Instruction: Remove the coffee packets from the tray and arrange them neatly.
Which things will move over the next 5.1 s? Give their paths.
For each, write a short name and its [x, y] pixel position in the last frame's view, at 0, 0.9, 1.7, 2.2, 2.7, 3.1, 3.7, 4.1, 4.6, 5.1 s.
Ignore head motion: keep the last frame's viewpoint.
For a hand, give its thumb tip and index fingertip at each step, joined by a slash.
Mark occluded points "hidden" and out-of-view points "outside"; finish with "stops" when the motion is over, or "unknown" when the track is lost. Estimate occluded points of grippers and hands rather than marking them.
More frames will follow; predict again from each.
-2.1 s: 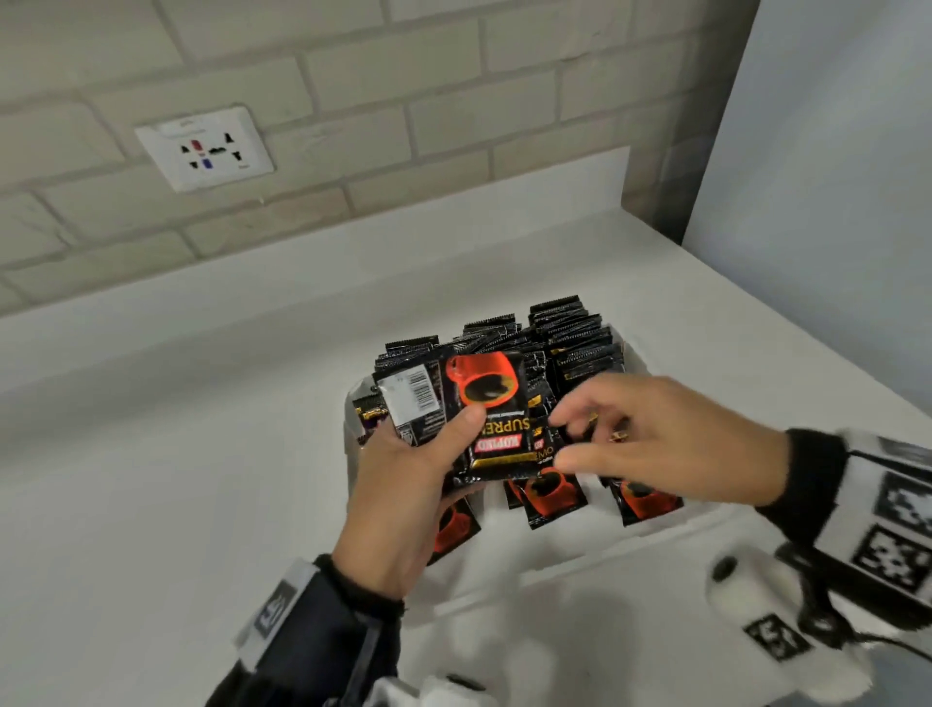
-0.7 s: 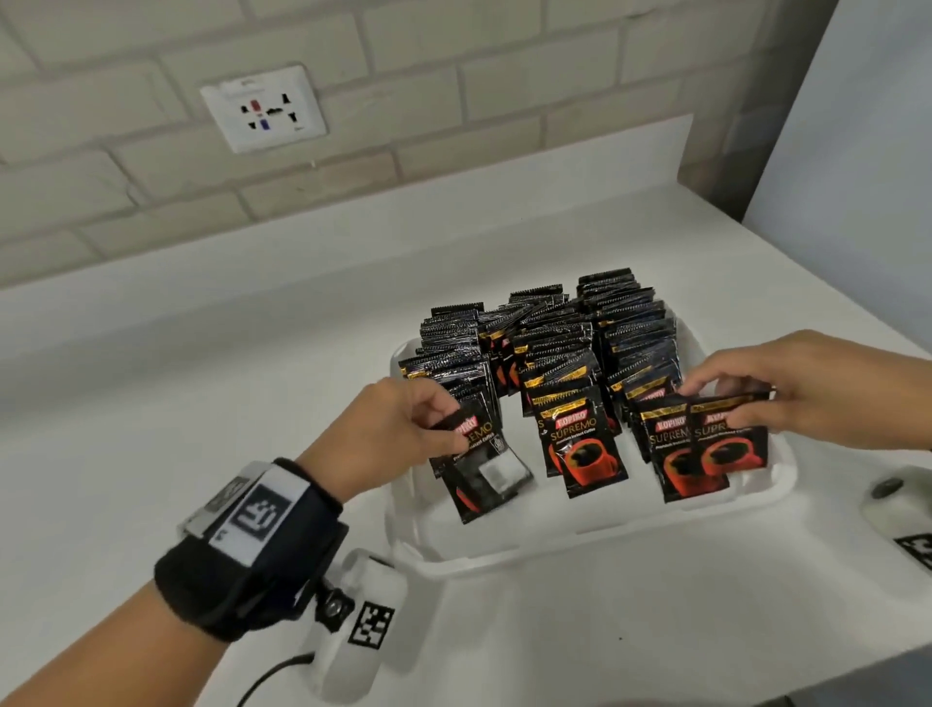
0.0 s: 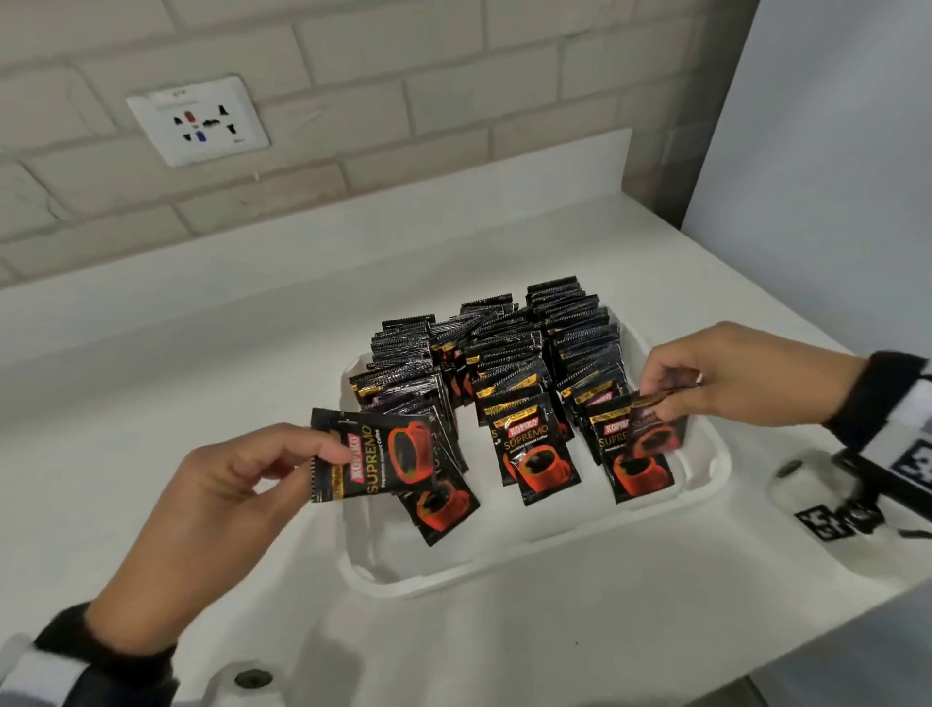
black Kopiko coffee packet: [374, 455] [445, 481] [423, 482] [425, 490] [432, 501] [438, 511] stops
black Kopiko coffee packet: [655, 426] [614, 409] [606, 410] stops
row of black coffee packets: [403, 382] [403, 382] [403, 382] [403, 382] [403, 382] [403, 382] [393, 409] [398, 397] [411, 397] [414, 400]
left hand: [323, 475]/[356, 461] [406, 533]/[379, 474] [401, 471]/[421, 441] [420, 447]/[418, 418] [431, 453]/[422, 424] [403, 452]/[387, 431] [415, 479]/[431, 438] [414, 469]/[404, 391] [422, 461]/[425, 380] [395, 366]/[441, 367]
right hand: [646, 413]/[643, 405] [604, 408]/[604, 374] [617, 382]/[609, 331] [485, 510]/[461, 464] [513, 551]/[491, 523] [533, 548]/[507, 507] [410, 398]/[448, 375] [409, 363]/[447, 370] [428, 349]/[424, 371] [421, 334]/[409, 370]

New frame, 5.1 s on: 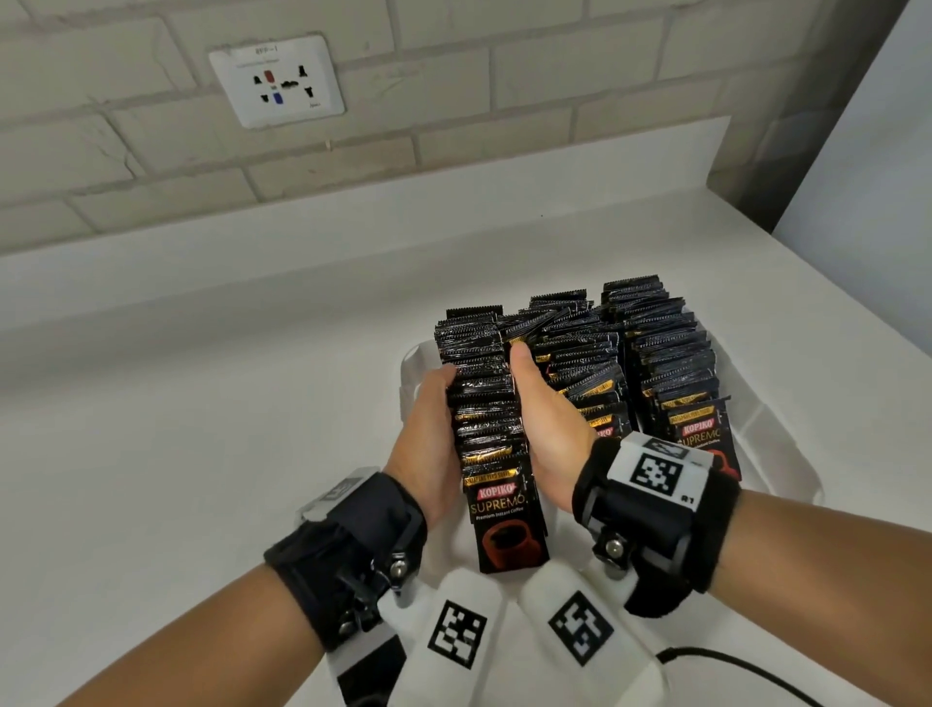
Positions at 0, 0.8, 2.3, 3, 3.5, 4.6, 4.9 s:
row of black coffee packets: [484, 398] [479, 393] [519, 412] stops
row of black coffee packets: [581, 372] [581, 372] [581, 372] [581, 372] [594, 393] [599, 384] [603, 383]
left hand: [468, 360]/[513, 365] [435, 313]/[495, 335] [521, 327]/[522, 307] [535, 313]/[529, 287] [593, 309]/[589, 299] [610, 275]/[616, 262] [570, 271]/[572, 279]
right hand: [507, 331]/[472, 362] [492, 305]/[474, 336] [559, 296]/[551, 289] [609, 269]/[589, 270] [622, 397]/[603, 351] [597, 387]/[600, 340] [610, 325]/[621, 302]

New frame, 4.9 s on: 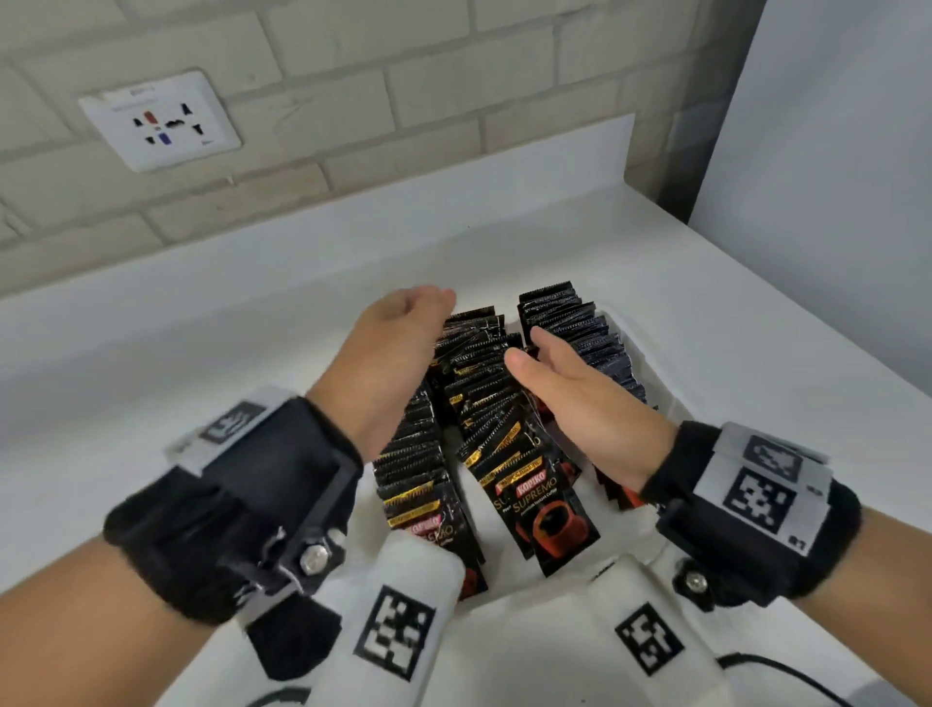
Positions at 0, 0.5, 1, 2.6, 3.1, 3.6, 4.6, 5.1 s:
row of black coffee packets: [492, 413] [502, 419] [511, 408] hidden [499, 401] [497, 415] [504, 422] [500, 411]
left hand: [458, 297]/[467, 302] [483, 340]/[458, 363] [474, 327]/[447, 362] unknown
right hand: [507, 345]/[527, 316] [499, 331]/[521, 320] [495, 321]/[509, 333] unknown

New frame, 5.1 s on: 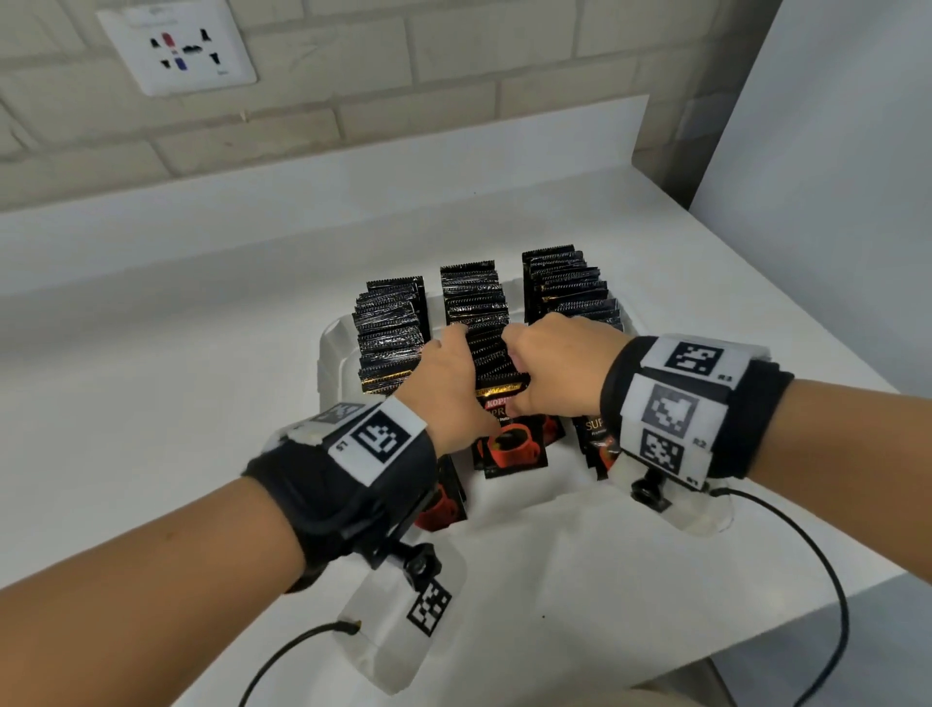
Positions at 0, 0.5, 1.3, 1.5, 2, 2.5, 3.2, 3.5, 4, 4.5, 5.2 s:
row of black coffee packets: [492, 361] [491, 354] [493, 358] [494, 360] [498, 374] [489, 364] [487, 359] [485, 357] [477, 291] stops
row of black coffee packets: [572, 296] [572, 296] [572, 296] [572, 296] [572, 296] [572, 296] [572, 296] [572, 296] [572, 296] [572, 296] [594, 314]
left hand: [502, 424]/[467, 328] [505, 416]/[452, 298] [507, 401]/[429, 330] [513, 394]/[432, 333] [472, 333]/[418, 263] [322, 294]/[350, 324] [334, 289]/[417, 309] [343, 294]/[422, 308] [312, 303]/[347, 319] [491, 228]/[491, 251] [554, 216]/[531, 269]
right hand: [496, 406]/[511, 360] [489, 390]/[511, 338] [521, 396]/[504, 379] [510, 384]/[498, 376] [515, 332]/[500, 340] [506, 238]/[515, 283] [484, 237]/[503, 275] [482, 235]/[499, 279] [484, 231]/[499, 269] [660, 186]/[635, 233] [612, 195]/[595, 247]

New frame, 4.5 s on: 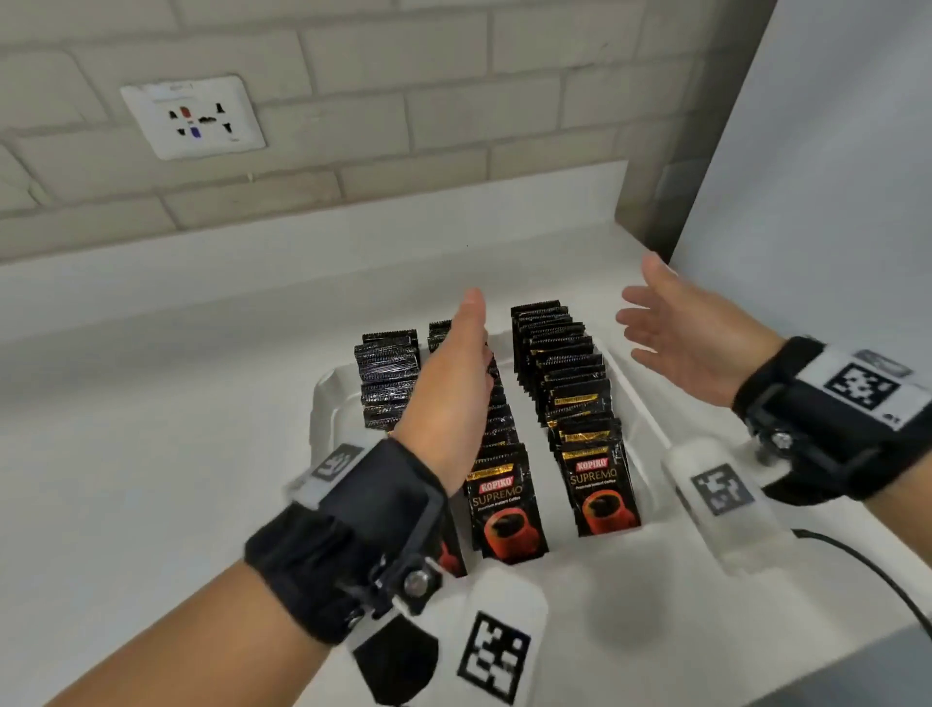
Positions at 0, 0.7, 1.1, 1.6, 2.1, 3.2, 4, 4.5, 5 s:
black Kopiko coffee packet: [599, 487] [599, 487] [599, 487] [599, 487] [599, 487] [575, 465] [588, 484] [586, 472] [586, 472]
left hand: [481, 293]/[482, 309] [541, 277]/[521, 320] [540, 262]/[521, 308] [525, 272]/[546, 325] [537, 257]/[530, 316] [586, 435]/[531, 392] [599, 435]/[572, 420] [576, 329]/[549, 357] [533, 267]/[535, 317]
right hand: [637, 254]/[618, 292] [594, 259]/[581, 302] [579, 275]/[536, 316] [566, 277]/[530, 323] [597, 350]/[579, 334] [584, 494]/[557, 512] [615, 498]/[575, 516] [586, 306]/[574, 322] [555, 272]/[540, 314]

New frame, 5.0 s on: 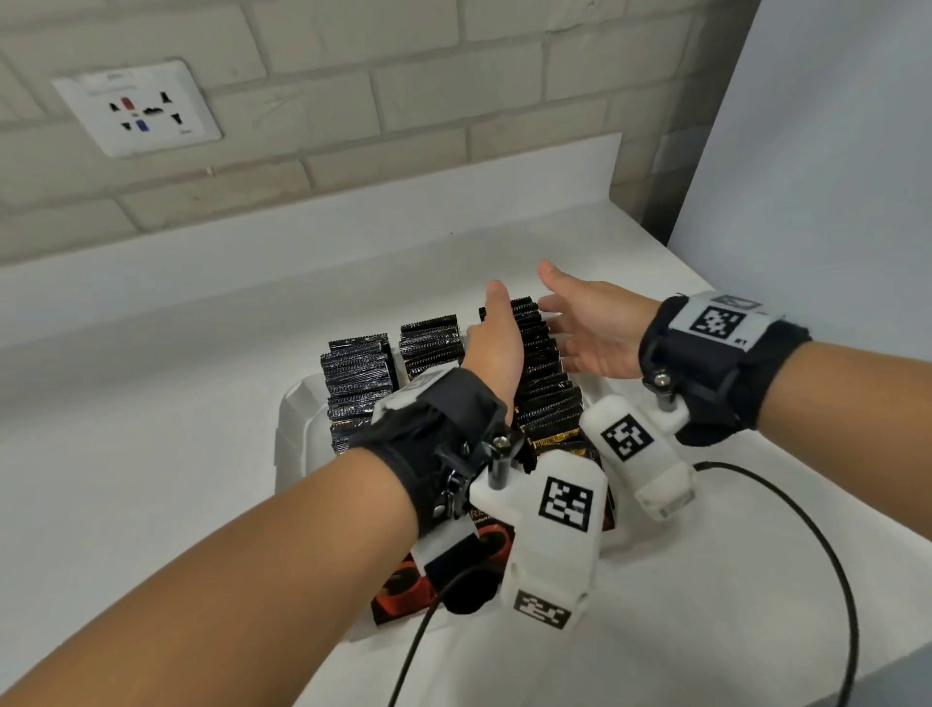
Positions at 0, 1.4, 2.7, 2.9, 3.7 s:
row of black coffee packets: [542, 379] [552, 396] [481, 406] stops
white plastic tray: [457, 462] [457, 462] [462, 465] [454, 451] [447, 441]
left hand: [505, 265]/[515, 314] [523, 307]/[521, 344] [288, 583]/[263, 539] [285, 562]/[258, 523] [279, 558]/[253, 510]
right hand: [532, 268]/[519, 313] [560, 340]/[532, 368] [646, 606]/[584, 541] [630, 581]/[572, 527] [619, 551]/[568, 507]

